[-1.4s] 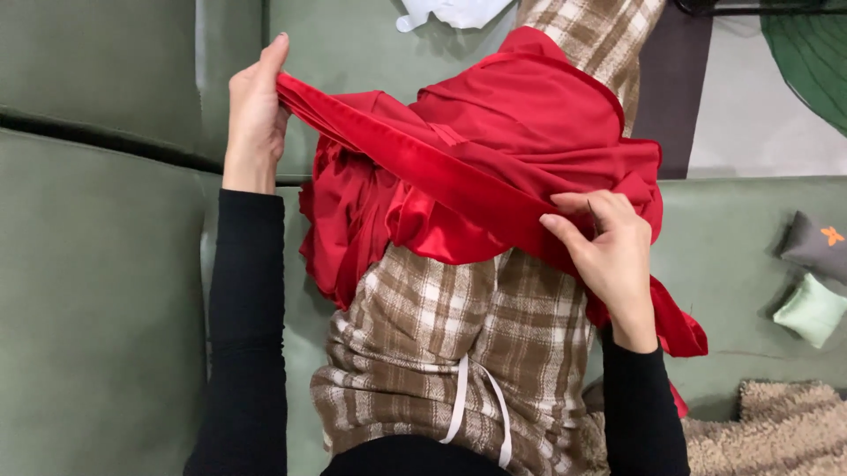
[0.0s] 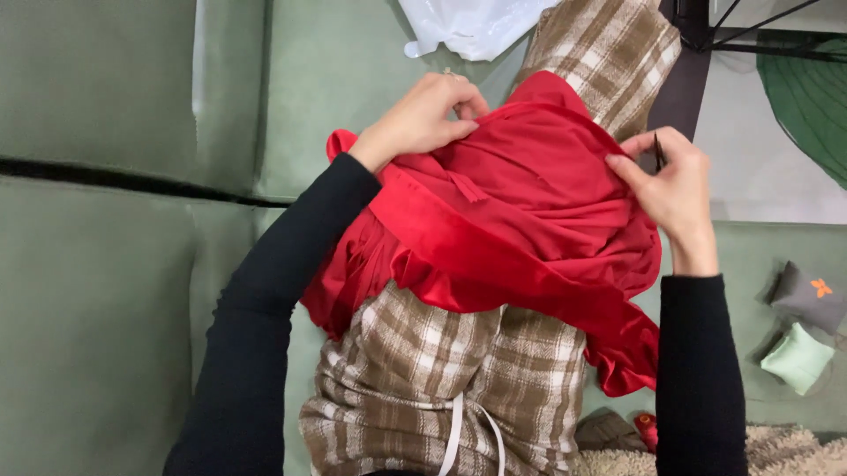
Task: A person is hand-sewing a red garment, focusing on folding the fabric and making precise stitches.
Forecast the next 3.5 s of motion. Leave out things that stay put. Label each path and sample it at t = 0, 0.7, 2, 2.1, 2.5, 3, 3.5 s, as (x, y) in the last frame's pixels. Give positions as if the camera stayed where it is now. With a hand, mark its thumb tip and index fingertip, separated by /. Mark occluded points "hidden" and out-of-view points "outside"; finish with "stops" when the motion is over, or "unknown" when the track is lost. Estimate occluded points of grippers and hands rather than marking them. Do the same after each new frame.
red satin garment: (503, 218) (496, 210) (497, 222) (496, 223) (486, 220) (480, 216) (461, 241)
small dark thread snips: (658, 153) (635, 284) (625, 317) (627, 314) (644, 309) (654, 314) (641, 347)
left hand: (471, 122)/(484, 122) (453, 119)/(463, 118) (432, 163)/(432, 161) (435, 160)/(433, 156) (326, 132)/(327, 131) (330, 222)/(312, 193) (290, 171)/(283, 156)
right hand: (613, 158)/(628, 157) (632, 225)/(630, 231) (625, 255)/(623, 260) (622, 252)/(617, 258) (629, 258)/(623, 256) (616, 291)/(621, 292) (582, 287)/(617, 279)

